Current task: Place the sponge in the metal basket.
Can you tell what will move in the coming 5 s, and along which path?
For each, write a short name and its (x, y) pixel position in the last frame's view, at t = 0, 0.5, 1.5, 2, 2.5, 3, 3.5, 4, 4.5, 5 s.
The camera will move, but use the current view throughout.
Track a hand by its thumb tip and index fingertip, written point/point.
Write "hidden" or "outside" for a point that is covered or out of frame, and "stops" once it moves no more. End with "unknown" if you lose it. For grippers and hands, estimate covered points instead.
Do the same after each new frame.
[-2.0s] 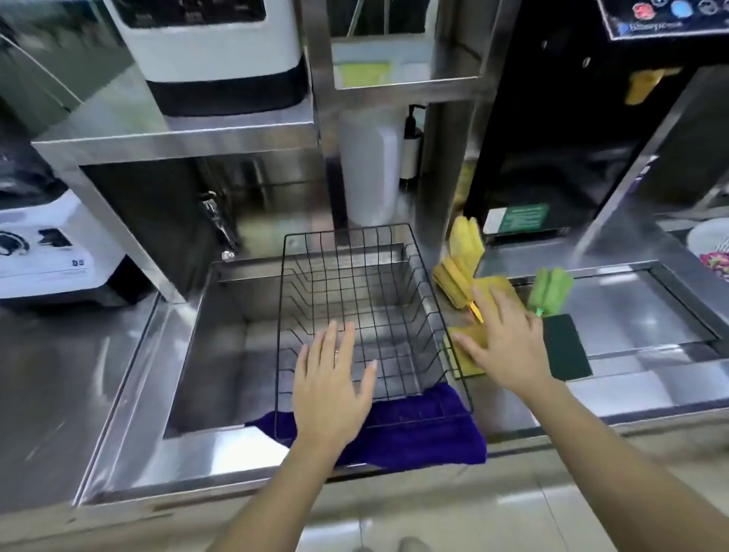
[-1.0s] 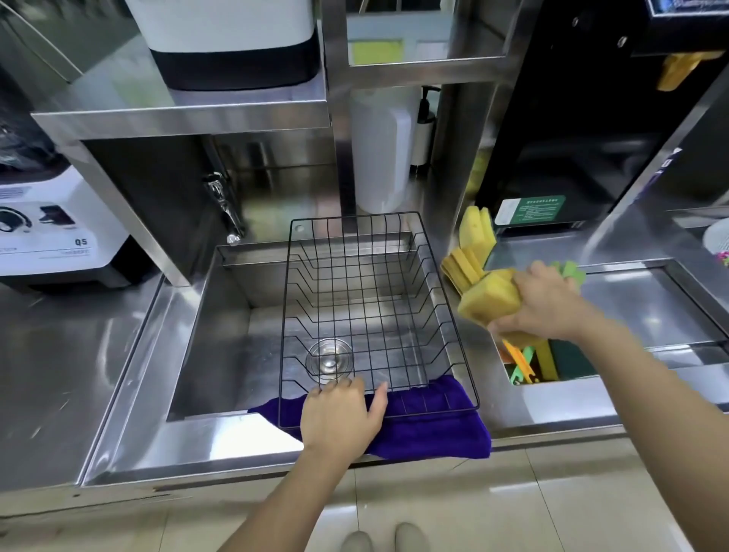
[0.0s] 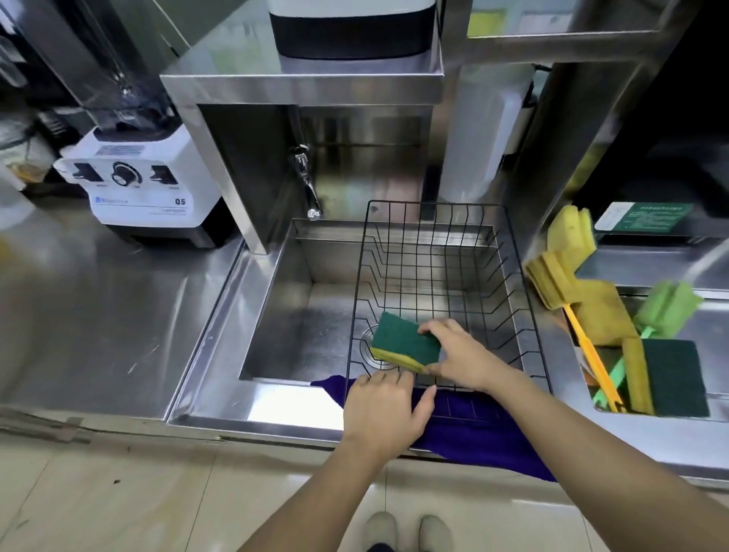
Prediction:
yellow sponge with green scouring pad: (406, 343) (408, 362) stops
yellow sponge with dark green scouring pad: (666, 377) (666, 377) (668, 362) (700, 323) (481, 267) (412, 304) (410, 315) stops
left hand: (429, 384)/(403, 397) (426, 383)/(405, 390) (538, 410)/(501, 391) (533, 403)/(496, 389) (443, 377)/(418, 380) (435, 376)/(414, 379) (433, 376)/(414, 381) (435, 379)/(416, 383) (503, 408)/(467, 404) (539, 399)/(495, 379)
right hand: (419, 370)/(417, 328) (434, 388)/(406, 348) (629, 347)/outside (663, 338)/outside (467, 299)/(501, 252) (413, 332)/(422, 285) (423, 315)/(414, 295) (415, 316)/(419, 295) (502, 285)/(497, 280) (604, 326)/(628, 322)

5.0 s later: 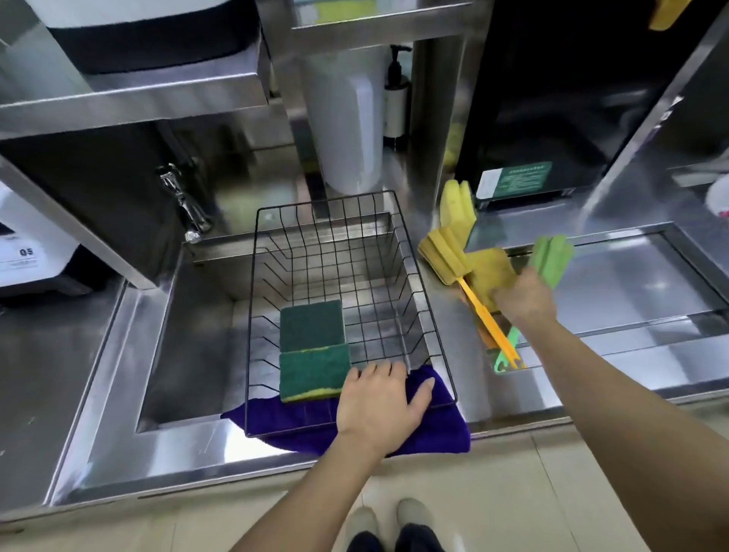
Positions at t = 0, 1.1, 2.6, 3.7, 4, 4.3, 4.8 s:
worn yellow sponge with green scouring pad: (491, 277) (384, 241) (312, 285) stops
bright yellow sponge with green scouring pad: (457, 211) (457, 211) (457, 211) (455, 208) (467, 179) (415, 149) (338, 213)
left hand: (432, 380)/(403, 365) (376, 363)/(347, 383) (366, 364)/(346, 375) (428, 360)/(402, 358) (425, 363)/(403, 369) (421, 362)/(403, 368) (340, 359)/(327, 372)
right hand: (496, 290)/(517, 282) (380, 257)/(404, 234) (323, 293)/(342, 269) (446, 203)/(480, 214) (467, 178)/(476, 193) (397, 161)/(423, 161) (330, 238)/(358, 203)

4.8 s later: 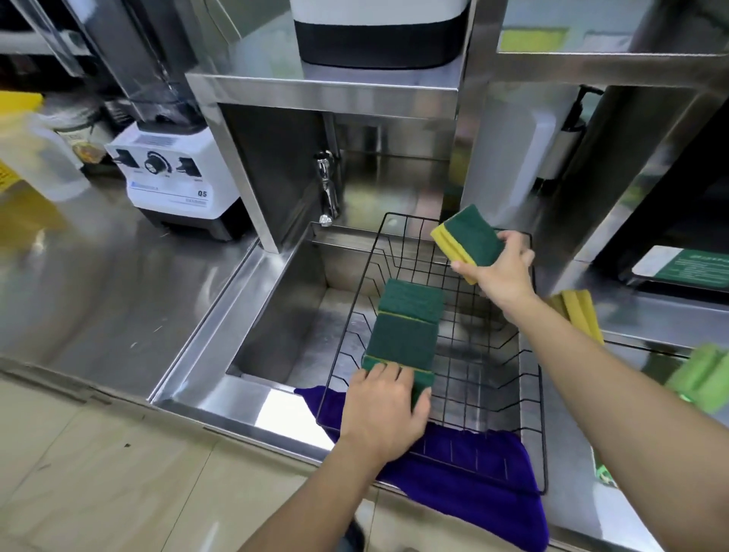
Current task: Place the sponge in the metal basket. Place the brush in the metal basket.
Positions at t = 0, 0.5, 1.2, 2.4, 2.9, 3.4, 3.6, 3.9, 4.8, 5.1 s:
bright yellow sponge with green scouring pad: (468, 240) (417, 262) (418, 268) stops
yellow sponge brush with orange handle: (593, 359) (593, 359) (593, 359) (620, 296) (492, 320) (453, 338) (452, 338) (454, 338) (459, 344) (459, 344)
left hand: (425, 387)/(406, 393) (424, 387)/(407, 397) (420, 387)/(407, 398) (493, 443)/(453, 445) (491, 443)/(454, 443) (493, 445)/(454, 448) (492, 446)/(454, 450) (508, 443)/(461, 441) (550, 459)/(503, 438) (555, 467)/(504, 437)
right hand: (451, 262)/(492, 236) (413, 280)/(432, 243) (429, 277)/(441, 253) (621, 238)/(633, 245) (494, 265)/(515, 282) (444, 348)/(460, 336) (441, 347)/(461, 336) (461, 311)/(472, 310) (654, 403)/(690, 412) (639, 415)/(690, 403)

